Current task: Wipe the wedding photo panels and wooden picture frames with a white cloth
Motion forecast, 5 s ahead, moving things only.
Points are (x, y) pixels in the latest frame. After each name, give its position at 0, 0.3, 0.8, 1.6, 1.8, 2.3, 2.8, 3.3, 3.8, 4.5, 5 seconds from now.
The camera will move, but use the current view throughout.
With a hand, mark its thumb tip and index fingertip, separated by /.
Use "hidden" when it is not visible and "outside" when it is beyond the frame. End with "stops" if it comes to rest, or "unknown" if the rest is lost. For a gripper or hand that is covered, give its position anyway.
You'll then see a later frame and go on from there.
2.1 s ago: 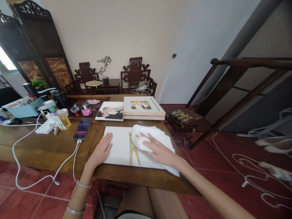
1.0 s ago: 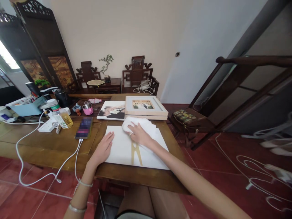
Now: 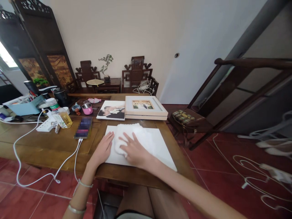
white cloth: (132, 139) (135, 163) (127, 134) (127, 130) (117, 128) (158, 133) (165, 155) (161, 143) (161, 137) (164, 154) (160, 136)
white photo panel with gold stand: (137, 147) (137, 147) (137, 147) (137, 147) (137, 147) (137, 147) (137, 146) (137, 146) (137, 142) stops
left hand: (112, 142)/(116, 135) (112, 143)/(116, 135) (110, 137)/(111, 130) (114, 142)/(117, 136) (114, 142)/(118, 136) (113, 142)/(117, 136) (115, 143)/(117, 136) (115, 142)/(118, 136) (116, 140)/(119, 134) stops
right hand: (127, 156)/(120, 151) (132, 191)/(123, 185) (120, 147)/(114, 143) (116, 130)/(115, 131) (107, 127)/(107, 128) (150, 137)/(147, 134) (166, 169)/(161, 170) (160, 157)/(158, 159) (156, 144)/(153, 144) (165, 170)/(162, 172) (156, 146)/(153, 147)

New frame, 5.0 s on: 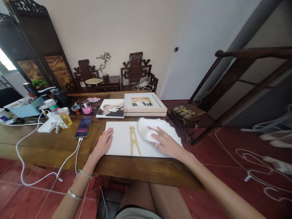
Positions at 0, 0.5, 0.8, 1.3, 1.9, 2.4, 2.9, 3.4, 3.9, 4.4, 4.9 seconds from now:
white cloth: (157, 132) (157, 132) (155, 130) (157, 135) (159, 150) (150, 130) (146, 142) (144, 139) (154, 130) (152, 154) (139, 131)
right hand: (153, 142)/(151, 143) (154, 140)/(150, 138) (150, 139)/(149, 140) (154, 145)/(151, 144) (159, 164)/(158, 167) (141, 137)/(136, 136) (143, 151)/(141, 151) (139, 152)/(134, 152) (147, 134)/(144, 134) (153, 172)/(147, 174) (132, 141)/(127, 140)

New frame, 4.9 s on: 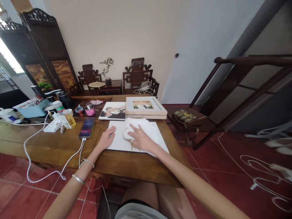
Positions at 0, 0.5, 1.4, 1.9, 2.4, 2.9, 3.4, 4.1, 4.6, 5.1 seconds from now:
white cloth: (140, 131) (139, 139) (131, 129) (144, 126) (131, 145) (127, 129) (135, 133) (143, 124) (158, 147) (154, 132)
left hand: (115, 134)/(118, 129) (114, 134)/(117, 129) (114, 134)/(117, 129) (114, 134)/(117, 129) (112, 133)/(117, 128) (110, 129)/(113, 123) (113, 131)/(116, 129) (114, 134)/(117, 130) stops
right hand: (133, 140)/(128, 140) (135, 144)/(132, 145) (131, 139)/(120, 136) (141, 136)/(130, 136) (131, 157)/(118, 155) (125, 138)/(115, 135) (136, 144)/(125, 143) (143, 130)/(135, 130) (170, 164)/(153, 160) (161, 143)/(149, 141)

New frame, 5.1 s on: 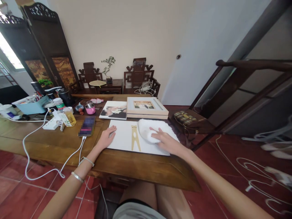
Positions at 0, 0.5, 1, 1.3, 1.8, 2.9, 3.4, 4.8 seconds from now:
white cloth: (156, 132) (158, 132) (168, 152) (159, 133) (161, 150) (153, 132) (150, 152) (132, 137)
right hand: (163, 144)/(151, 141) (166, 144)/(153, 139) (179, 170)/(162, 164) (165, 144)/(152, 140) (172, 167)/(154, 162) (156, 144)/(144, 141) (157, 167)/(139, 165) (128, 149)/(119, 146)

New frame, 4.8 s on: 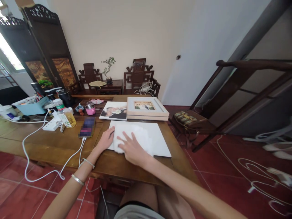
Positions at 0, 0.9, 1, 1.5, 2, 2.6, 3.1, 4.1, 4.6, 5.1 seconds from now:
white cloth: (132, 138) (129, 145) (130, 143) (121, 124) (151, 125) (159, 130) (159, 145) (156, 129) (154, 146) (148, 143)
left hand: (114, 133)/(119, 128) (108, 128)/(111, 122) (110, 128)/(114, 125) (115, 134)/(119, 132) (115, 134)/(118, 131) (117, 135)/(118, 130) stops
right hand: (129, 150)/(119, 147) (129, 159)/(117, 160) (134, 156)/(123, 156) (116, 127)/(110, 127) (148, 129)/(140, 127) (161, 142)/(151, 139) (168, 161)/(152, 157) (155, 140)/(146, 136) (159, 163)/(145, 161) (146, 159)/(134, 155)

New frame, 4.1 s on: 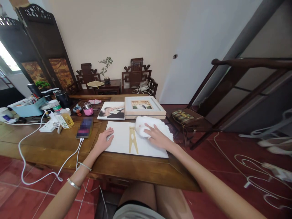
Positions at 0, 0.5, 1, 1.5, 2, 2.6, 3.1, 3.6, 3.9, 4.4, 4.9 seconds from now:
white cloth: (153, 128) (150, 145) (144, 142) (144, 129) (140, 146) (139, 155) (137, 128) (135, 132) (131, 143) (133, 128) (133, 139)
right hand: (151, 139)/(143, 136) (155, 162)/(142, 160) (143, 158)/(131, 154) (140, 138)/(131, 134) (146, 164)/(133, 161) (141, 174)/(128, 171) (133, 140)/(125, 136) (134, 143)/(125, 139) (127, 158)/(117, 154) (129, 138)/(122, 134) (132, 154)/(124, 150)

